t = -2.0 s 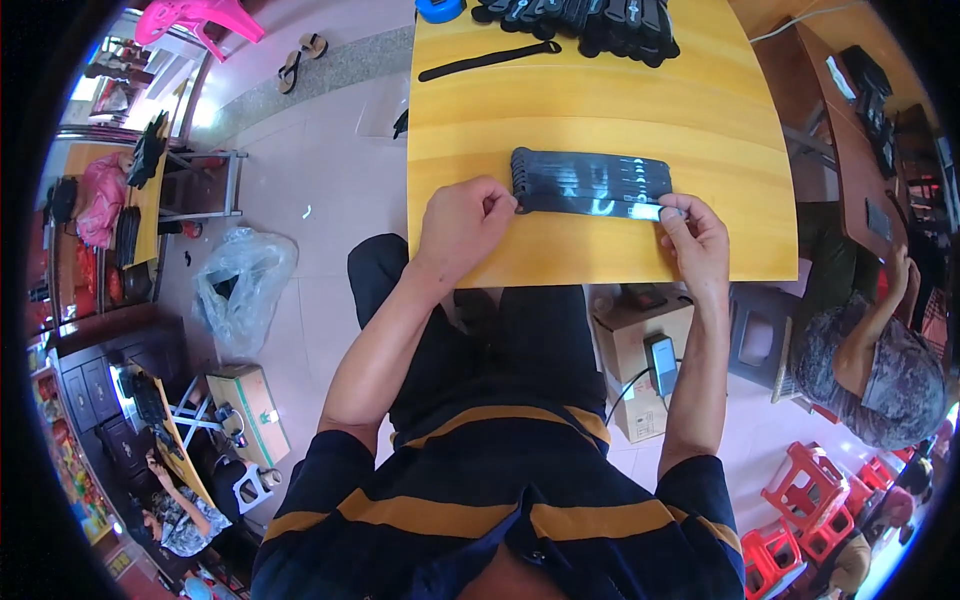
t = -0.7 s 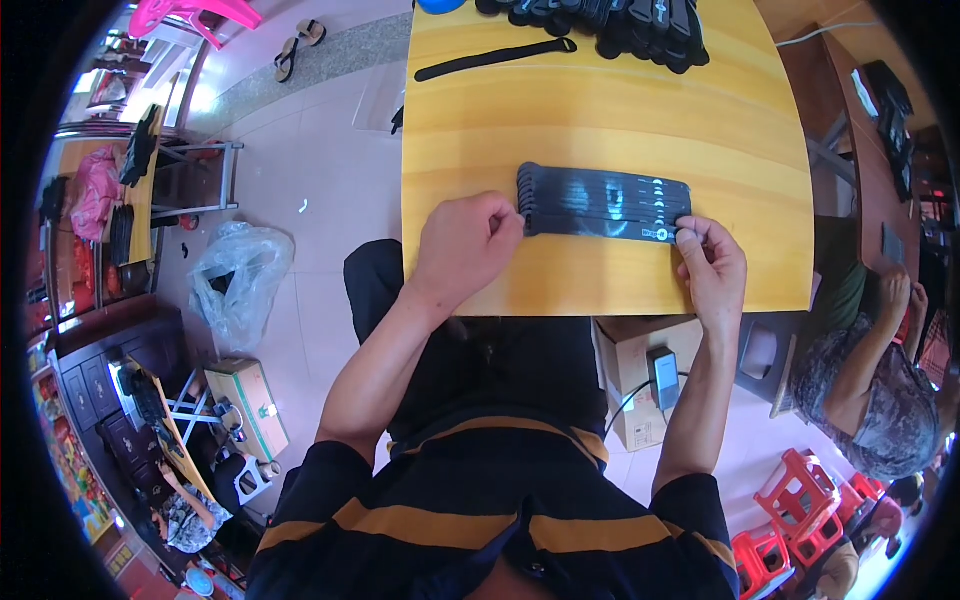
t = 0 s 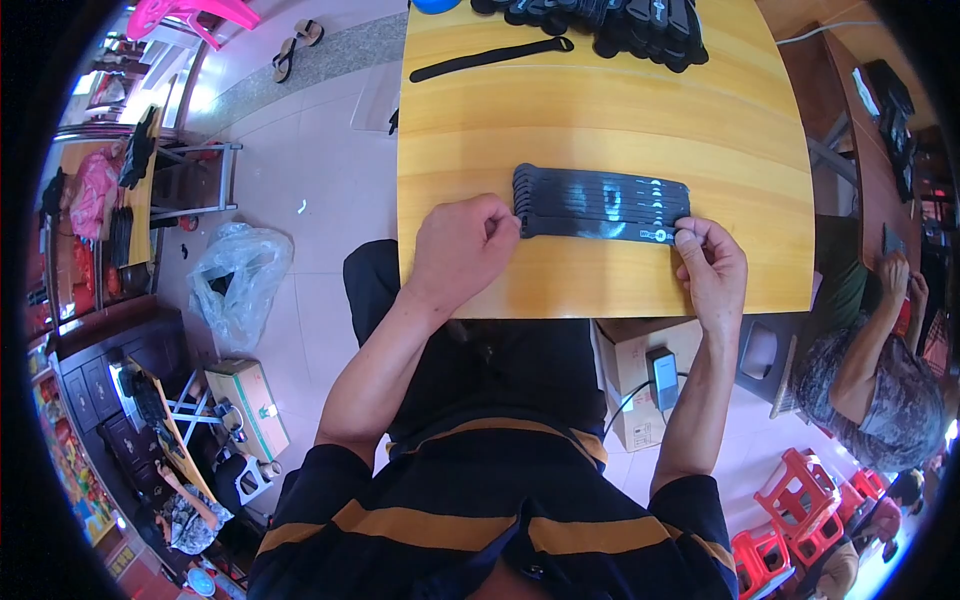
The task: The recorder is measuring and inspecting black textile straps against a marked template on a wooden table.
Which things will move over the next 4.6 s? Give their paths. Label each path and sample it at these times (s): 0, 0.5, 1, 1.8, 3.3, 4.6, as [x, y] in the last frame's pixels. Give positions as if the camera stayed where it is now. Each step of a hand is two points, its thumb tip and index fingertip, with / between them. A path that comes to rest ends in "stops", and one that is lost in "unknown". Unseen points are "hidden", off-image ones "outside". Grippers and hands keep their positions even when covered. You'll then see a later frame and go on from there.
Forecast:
left hand: [513, 222]/[503, 228] [513, 221]/[503, 227] [511, 222]/[503, 229] [514, 216]/[505, 222] [517, 192]/[503, 206] [499, 96]/[481, 48]
right hand: [679, 231]/[677, 224] [679, 231]/[678, 225] [676, 230]/[678, 228] [675, 224]/[683, 229] [592, 273]/[627, 206] [514, 269]/[552, 189]

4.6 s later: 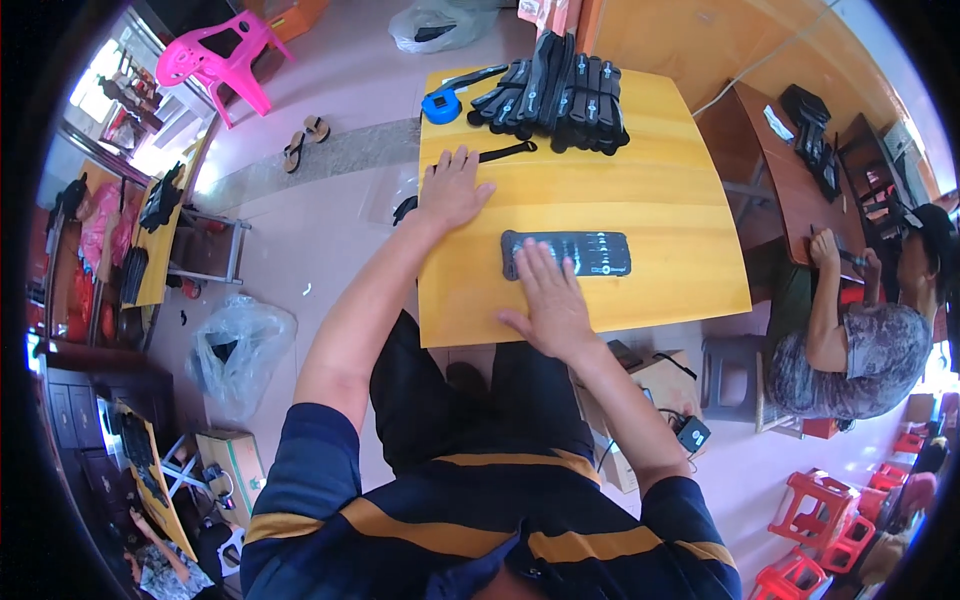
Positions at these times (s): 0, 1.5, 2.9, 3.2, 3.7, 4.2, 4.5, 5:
black strap with white logo: [486, 154] [540, 325] [565, 280] stops
left hand: [484, 188]/[470, 151] [514, 332]/[515, 330] [498, 284]/[496, 289] stops
right hand: [503, 313]/[527, 251] [550, 296]/[533, 308] [626, 273]/[623, 280] stops

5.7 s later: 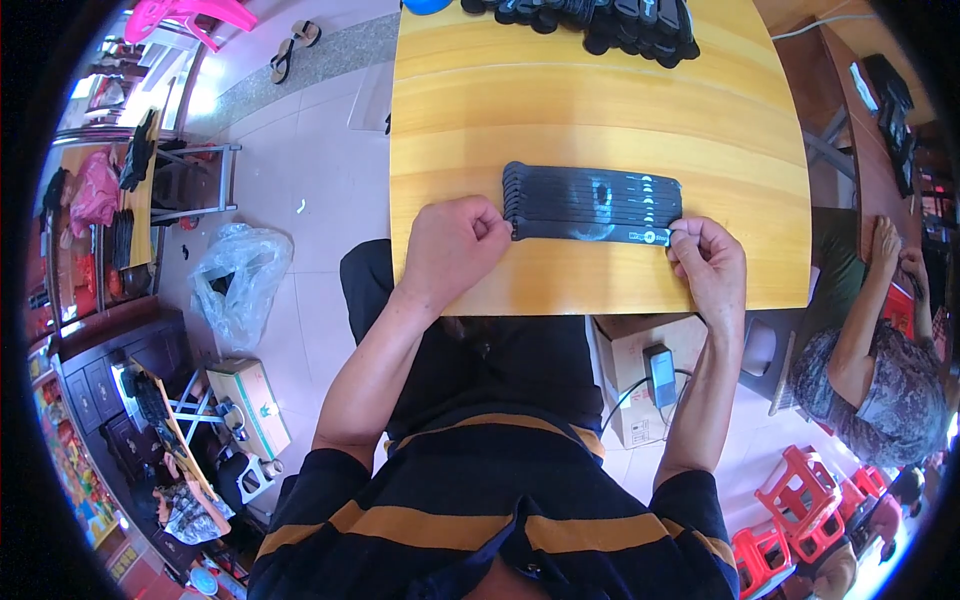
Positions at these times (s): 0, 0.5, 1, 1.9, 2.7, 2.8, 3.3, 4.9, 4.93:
left hand: [502, 227]/[492, 234] [500, 228]/[492, 233] [503, 224]/[495, 229] [506, 215]/[491, 218] [503, 212]/[485, 220] [505, 214]/[489, 219] [508, 211]/[489, 218] [468, 57]/[433, 11] [453, 41]/outside
right hand: [676, 233]/[671, 230] [672, 230]/[671, 232] [670, 230]/[678, 235] [517, 280]/[534, 202] [537, 268]/[581, 186] [529, 267]/[564, 187] [623, 231]/[685, 187] [641, 158]/[668, 128] [645, 158]/[669, 128]

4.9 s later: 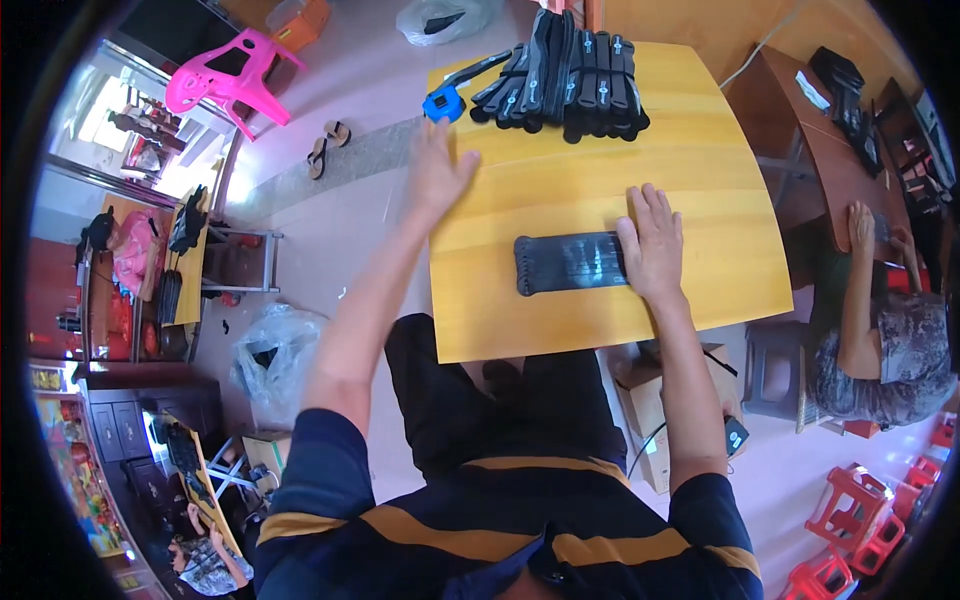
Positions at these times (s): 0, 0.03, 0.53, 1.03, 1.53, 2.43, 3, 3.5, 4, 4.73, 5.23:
blue tape measure: [442, 103] [442, 103] [447, 110] [507, 327] [527, 412] [542, 377] [541, 366] [540, 363] [535, 367] [519, 371] [516, 370]
left hand: [478, 159]/[447, 122] [465, 147]/[434, 112] [454, 121]/[432, 103] [506, 349]/[516, 294] [537, 416]/[548, 378] [553, 360]/[558, 344] [544, 344]/[558, 334] [544, 342]/[558, 332] [546, 346]/[555, 335] [541, 360]/[550, 346] [539, 359]/[548, 344]
right hand: [617, 219]/[637, 191] [620, 218]/[638, 190] [621, 225]/[640, 199] [548, 287]/[550, 285] [569, 311]/[572, 325] [552, 253]/[568, 264] [549, 246]/[569, 253] [552, 242]/[572, 250] [553, 246]/[568, 254] [552, 257]/[565, 266] [551, 256]/[563, 266]

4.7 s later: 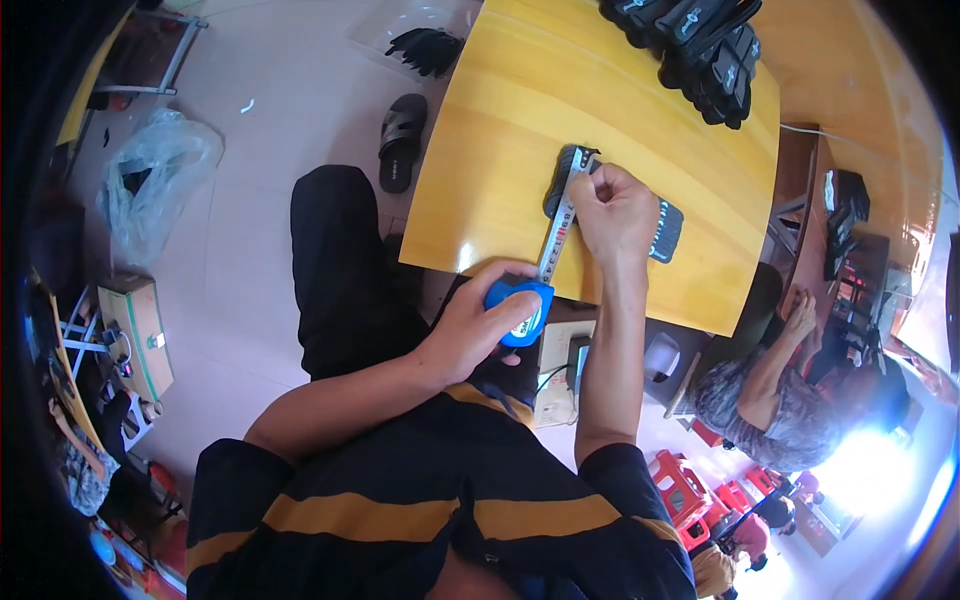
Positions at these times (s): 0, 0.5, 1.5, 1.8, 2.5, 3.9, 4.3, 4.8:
overlapping stack of black straps: [607, 199] [607, 199] [607, 199] [607, 199] [607, 199] [624, 199] [620, 185] [646, 192]
blue tape measure: [518, 309] [516, 308] [472, 307] [472, 224] outside outside stops
left hand: [536, 299]/[536, 277] [534, 296]/[535, 273] [490, 335]/[481, 257] [472, 248]/[458, 157] outside [545, 168]/[553, 163] [578, 128]/[558, 120] [633, 129]/[621, 115]
right hand: [581, 179]/[585, 194] [580, 177]/[584, 194] [496, 262]/[503, 276] [546, 245]/[546, 249] [594, 240]/[592, 245] [596, 221]/[596, 228] [591, 223]/[592, 226] [520, 213]/[554, 178]

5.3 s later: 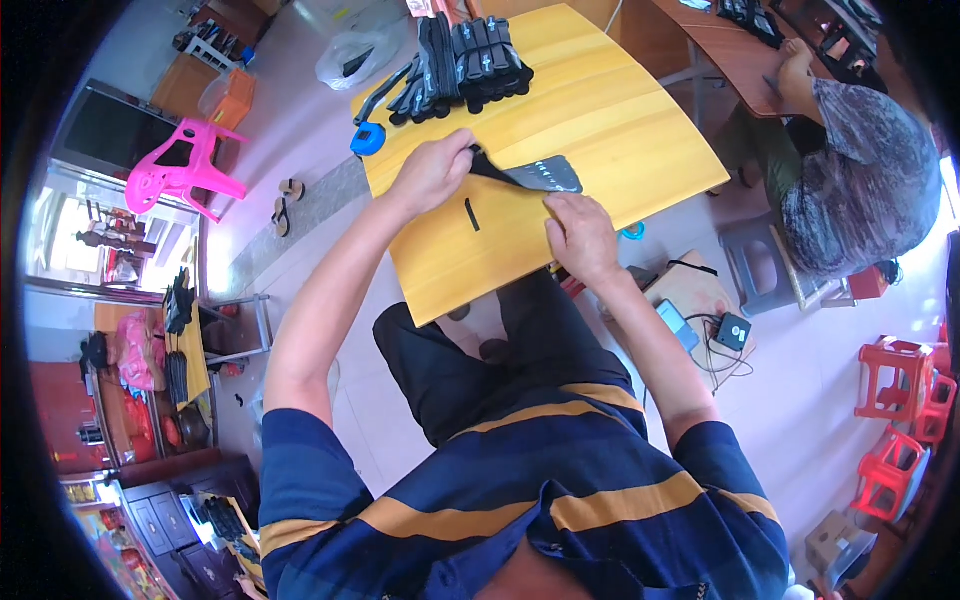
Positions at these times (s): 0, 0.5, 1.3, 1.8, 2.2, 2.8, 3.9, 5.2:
overlapping stack of black straps: [522, 175] [518, 178] [526, 172] [525, 172] [527, 172] [529, 174] [488, 101] [543, 170]
left hand: [470, 156]/[469, 150] [540, 193]/[542, 180] [540, 167]/[541, 164] [540, 166]/[542, 165] [541, 168]/[543, 165] [542, 166]/[543, 163] [495, 79]/[494, 76] [525, 177]/[540, 169]
right hand: [554, 222]/[553, 201] [557, 221]/[554, 196] [576, 188]/[574, 176] [570, 182]/[577, 188] [576, 192]/[581, 193] [564, 207]/[564, 191] [555, 208]/[563, 204] [591, 143]/[556, 170]

